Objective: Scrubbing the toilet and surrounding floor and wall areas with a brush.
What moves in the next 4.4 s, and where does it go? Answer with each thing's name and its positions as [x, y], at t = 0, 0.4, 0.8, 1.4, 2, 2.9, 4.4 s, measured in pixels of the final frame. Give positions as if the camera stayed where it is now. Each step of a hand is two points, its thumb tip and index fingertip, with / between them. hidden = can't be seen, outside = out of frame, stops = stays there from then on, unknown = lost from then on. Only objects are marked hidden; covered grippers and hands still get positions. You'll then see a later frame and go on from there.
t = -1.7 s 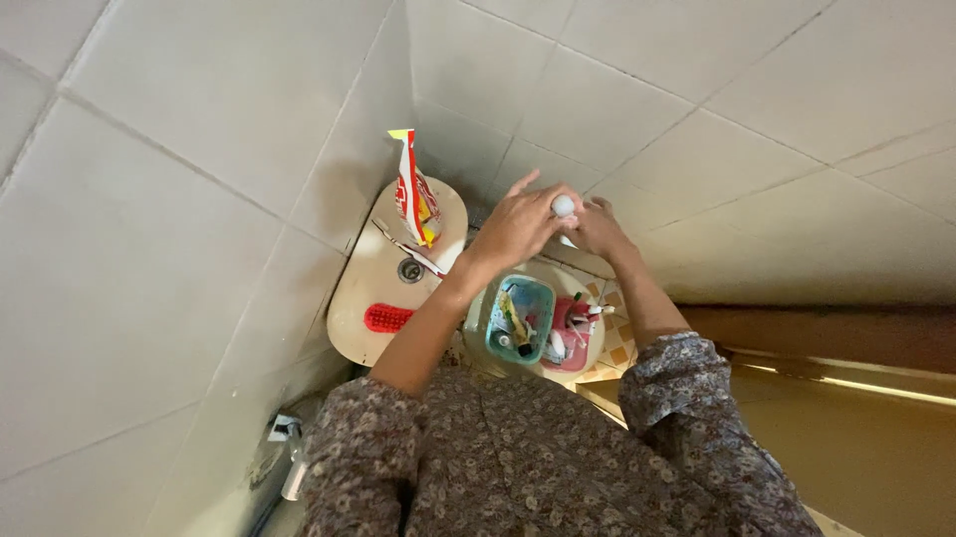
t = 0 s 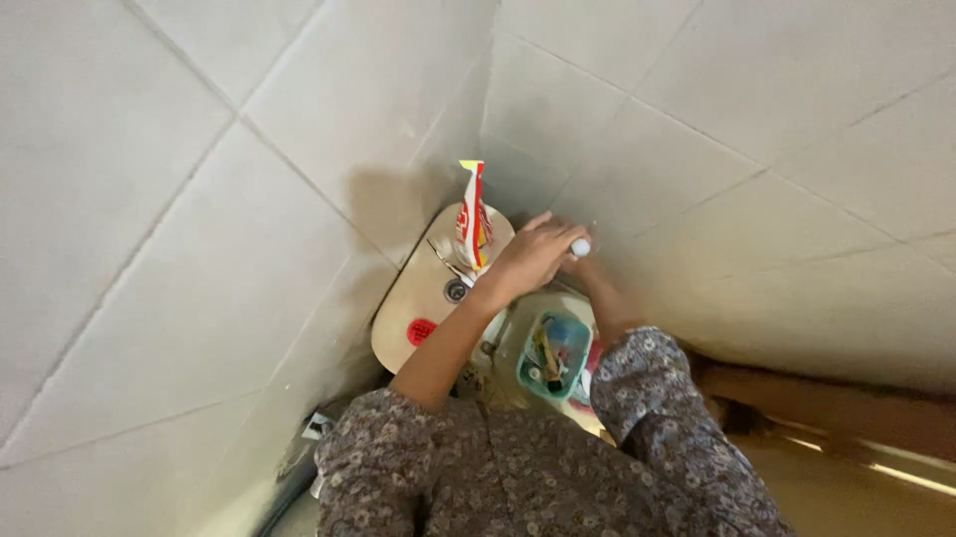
long-handled white scrub brush: [577, 248] [599, 224] [577, 244] [575, 228] [560, 250] [565, 252] [616, 224]
left hand: [572, 255]/[586, 230] [586, 242]/[605, 208] [575, 253]/[590, 226] [577, 251]/[585, 215] [553, 267]/[567, 247] [557, 255]/[570, 238] [616, 246]/[620, 212]
right hand: [534, 239]/[527, 228] [533, 227]/[537, 194] [533, 229]/[535, 204] [527, 209]/[551, 186] [529, 207]/[553, 182] [526, 212]/[537, 192] [567, 193]/[569, 180]

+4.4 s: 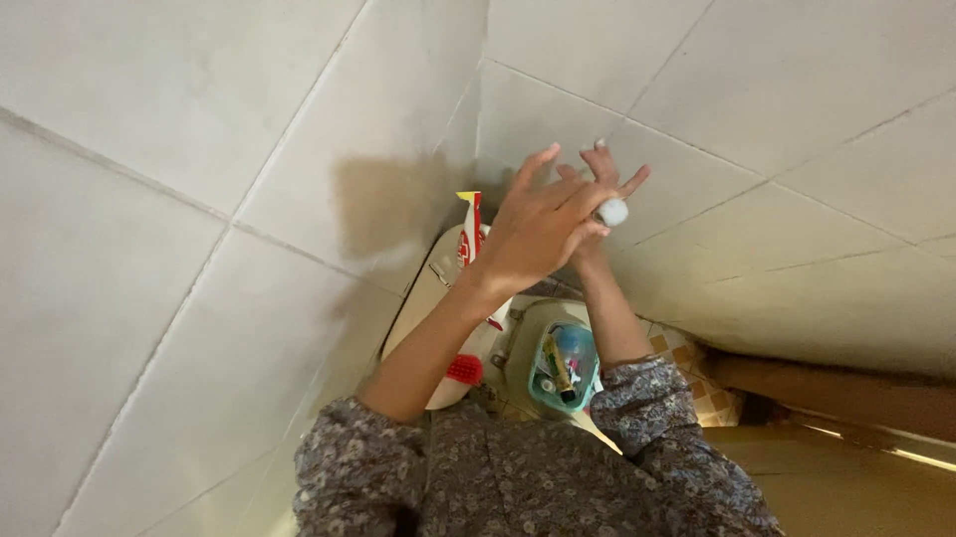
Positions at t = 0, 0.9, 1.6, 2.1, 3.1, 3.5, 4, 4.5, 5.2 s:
long-handled white scrub brush: [605, 210] [559, 240] [615, 237] [579, 272] [576, 269] [548, 276] [556, 288] [561, 285] [577, 284]
left hand: [603, 232]/[604, 198] [558, 247]/[565, 226] [616, 254]/[615, 221] [579, 279]/[591, 262] [597, 301]/[610, 292] [555, 303]/[568, 294] [549, 310]/[562, 294] [543, 309]/[571, 300] [556, 311]/[583, 296]
right hand: [556, 183]/[557, 170] [526, 228]/[539, 210] [569, 216]/[577, 195] [556, 252]/[550, 248] [549, 254]/[551, 263] [533, 271]/[533, 271] [548, 290]/[547, 281] [547, 286]/[544, 277] [561, 287]/[562, 275]

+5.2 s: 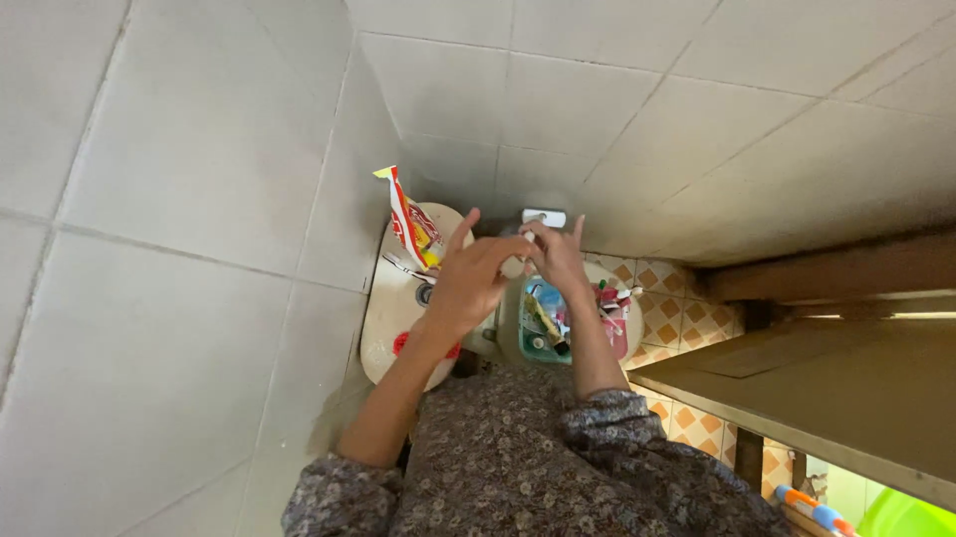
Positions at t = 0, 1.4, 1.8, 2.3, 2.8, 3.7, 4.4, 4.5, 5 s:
long-handled white scrub brush: [529, 240] [522, 245] [526, 252] [561, 240] [554, 258] [637, 241] [593, 251] [601, 247] [601, 235]
left hand: [507, 273]/[527, 253] [522, 277]/[537, 269] [521, 281]/[533, 263] [546, 260]/[574, 235] [543, 280]/[558, 264] [635, 253]/[646, 226] [571, 254]/[584, 242] [583, 250]/[593, 238] [599, 234]/[613, 220]
right hand: [520, 245]/[519, 233] [509, 254]/[510, 241] [517, 253]/[515, 241] [551, 249]/[547, 218] [540, 251]/[542, 236] [588, 242]/[606, 217] [566, 256]/[570, 244] [571, 253]/[577, 243] [570, 246]/[581, 225]

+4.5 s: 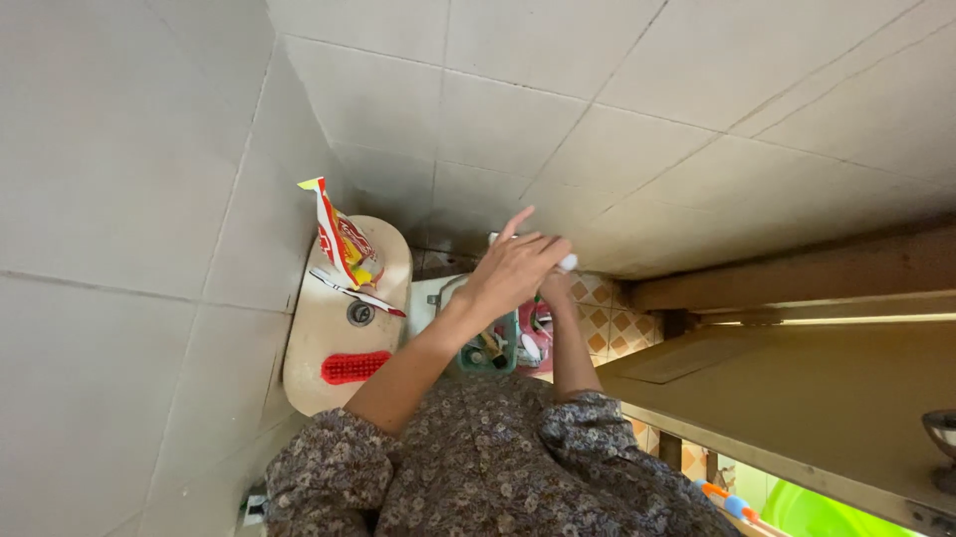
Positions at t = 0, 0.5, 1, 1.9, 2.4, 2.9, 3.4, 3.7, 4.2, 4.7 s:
long-handled white scrub brush: [559, 260] [562, 249] [557, 248] [588, 256] [554, 280] [659, 269] [610, 265] [622, 281] [613, 263] [607, 267]
left hand: [547, 265]/[558, 253] [566, 250]/[581, 237] [552, 261]/[567, 242] [592, 261]/[612, 242] [556, 302]/[584, 290] [666, 287]/[698, 259] [611, 281]/[640, 266] [621, 291]/[662, 275] [609, 284]/[638, 265] [607, 286]/[633, 272]
right hand: [527, 263]/[532, 253] [529, 257]/[539, 236] [531, 251]/[538, 241] [550, 260]/[557, 251] [541, 272]/[543, 258] [603, 255]/[614, 236] [572, 261]/[592, 242] [585, 262]/[609, 240] [577, 265]/[600, 245] [574, 264]/[592, 247]

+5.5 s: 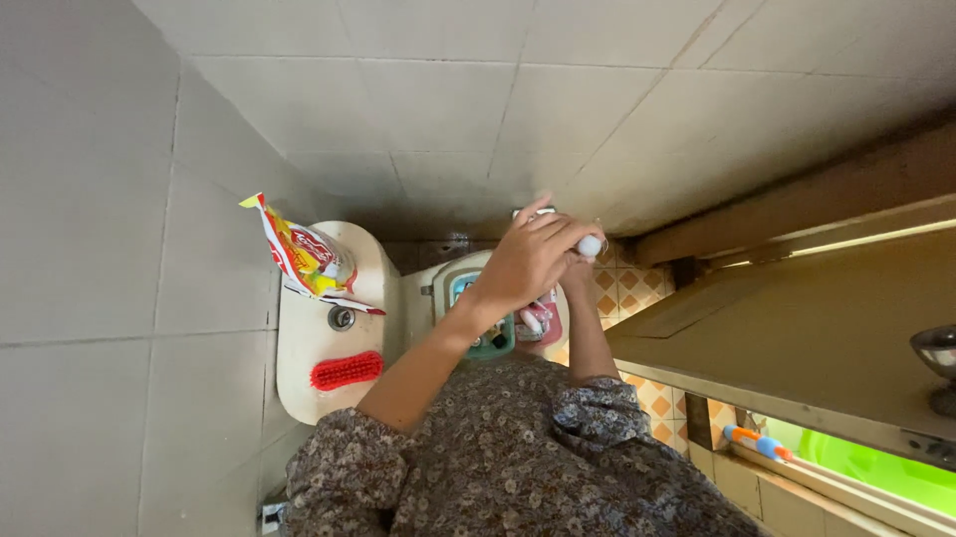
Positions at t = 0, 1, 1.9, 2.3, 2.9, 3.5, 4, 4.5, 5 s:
long-handled white scrub brush: [580, 242] [612, 262] [534, 259] [548, 255] [542, 254] [546, 254] [544, 255] [543, 257] [543, 237]
left hand: [573, 257]/[592, 231] [616, 288]/[640, 257] [527, 276]/[538, 260] [538, 269]/[550, 249] [541, 270]/[549, 251] [541, 272]/[550, 253] [541, 270]/[551, 252] [536, 273]/[546, 254] [542, 256]/[551, 235]
right hand: [533, 253]/[540, 228] [556, 252]/[564, 231] [516, 271]/[516, 246] [534, 261]/[533, 238] [529, 262]/[531, 238] [518, 256]/[518, 239] [530, 263]/[532, 238] [536, 264]/[536, 243] [544, 243]/[547, 221]

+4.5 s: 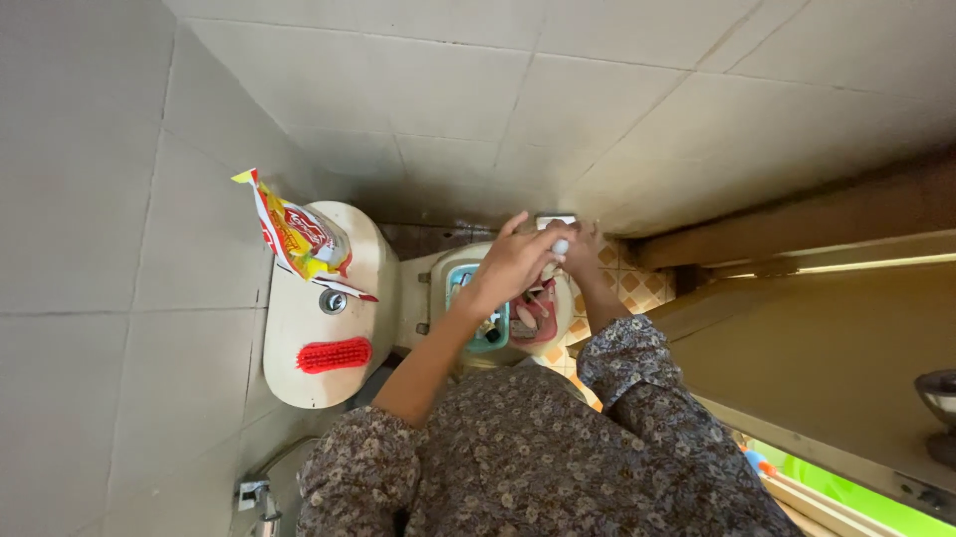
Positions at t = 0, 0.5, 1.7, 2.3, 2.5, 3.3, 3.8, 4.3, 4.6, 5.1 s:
long-handled white scrub brush: [559, 240] [562, 219] [606, 238] [594, 239] [642, 243] [594, 252] [635, 251] [589, 262] [653, 257] [636, 251]
left hand: [557, 254]/[569, 234] [565, 236]/[577, 214] [609, 262]/[629, 231] [593, 257]/[610, 231] [637, 261]/[666, 229] [598, 266]/[621, 252] [647, 272]/[667, 248] [582, 287]/[604, 270] [655, 285]/[683, 258] [640, 279]/[663, 252]
right hand: [547, 248]/[549, 227] [559, 227]/[563, 204] [575, 236]/[578, 216] [556, 247]/[568, 213] [587, 237]/[595, 210] [565, 259]/[570, 228] [590, 239]/[594, 219] [571, 276]/[571, 253] [609, 261]/[623, 232] [614, 256]/[612, 237]

